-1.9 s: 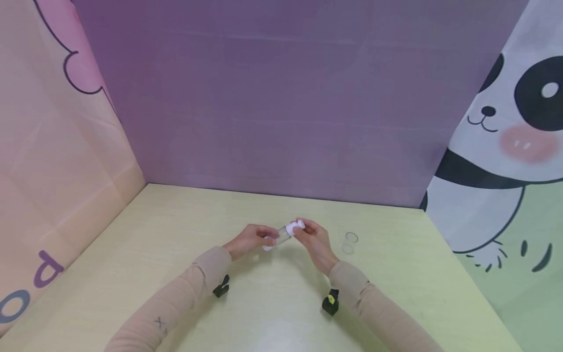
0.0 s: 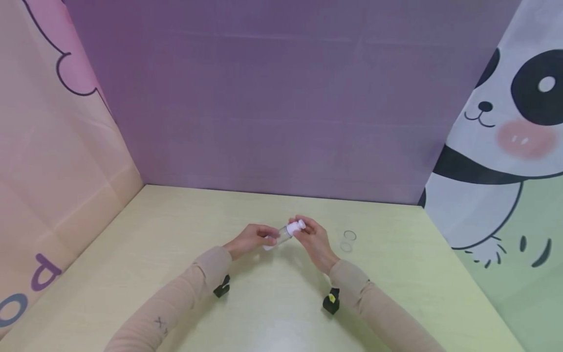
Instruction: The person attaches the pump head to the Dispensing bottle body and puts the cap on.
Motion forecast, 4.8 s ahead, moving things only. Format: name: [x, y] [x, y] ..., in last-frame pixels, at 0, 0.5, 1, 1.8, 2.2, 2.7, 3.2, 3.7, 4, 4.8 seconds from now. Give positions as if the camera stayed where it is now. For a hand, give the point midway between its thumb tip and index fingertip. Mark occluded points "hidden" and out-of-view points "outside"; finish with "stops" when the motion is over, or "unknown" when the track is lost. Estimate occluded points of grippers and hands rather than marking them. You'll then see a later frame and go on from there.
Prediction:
right hand: [296, 224] [296, 224] [296, 225] [298, 226] [297, 226] [295, 222] [293, 218] [300, 216] [325, 214] [353, 231]

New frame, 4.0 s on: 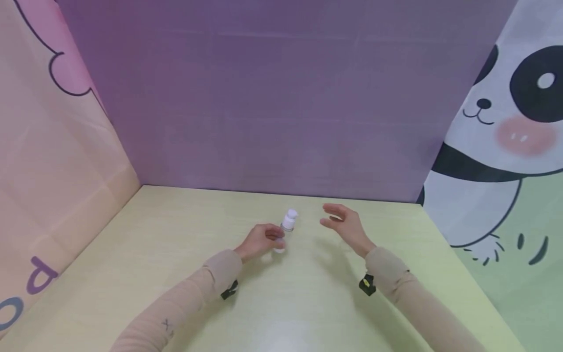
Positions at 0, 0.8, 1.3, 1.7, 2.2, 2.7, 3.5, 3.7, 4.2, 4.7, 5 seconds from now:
clear dispensing bottle body: [282, 240] [284, 241] [283, 242] [284, 242] [283, 242] [284, 242] [288, 243] [291, 243] [297, 241] stops
white pump head: [289, 219] [291, 221] [291, 222] [291, 223] [291, 223] [291, 222] [295, 224] [298, 223] [303, 222] stops
clear plastic cap: [347, 241] [347, 241] [347, 241] [348, 241] [348, 239] [353, 229] [344, 208] [338, 205] [326, 201] [314, 204] [312, 205]
left hand: [286, 238] [287, 239] [286, 240] [286, 240] [286, 240] [287, 240] [292, 241] [294, 241] [301, 239] stops
right hand: [323, 213] [351, 230] [349, 235] [348, 235] [349, 234] [352, 224] [343, 203] [340, 197] [327, 193] [316, 197] [314, 200]

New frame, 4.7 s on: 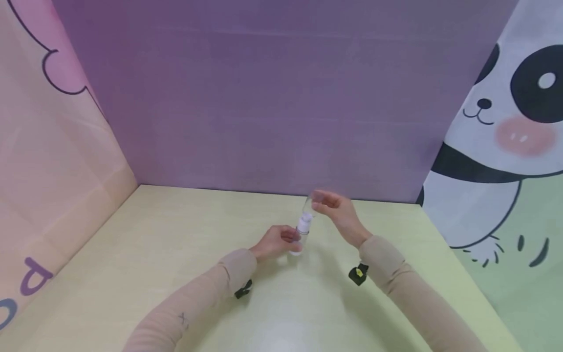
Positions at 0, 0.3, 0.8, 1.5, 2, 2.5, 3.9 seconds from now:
clear plastic cap: [311, 204] [310, 206] [307, 210] [304, 216] [305, 217] [306, 214] [306, 221]
right hand: [314, 198] [312, 200] [308, 204] [305, 210] [305, 211] [305, 209] [305, 219]

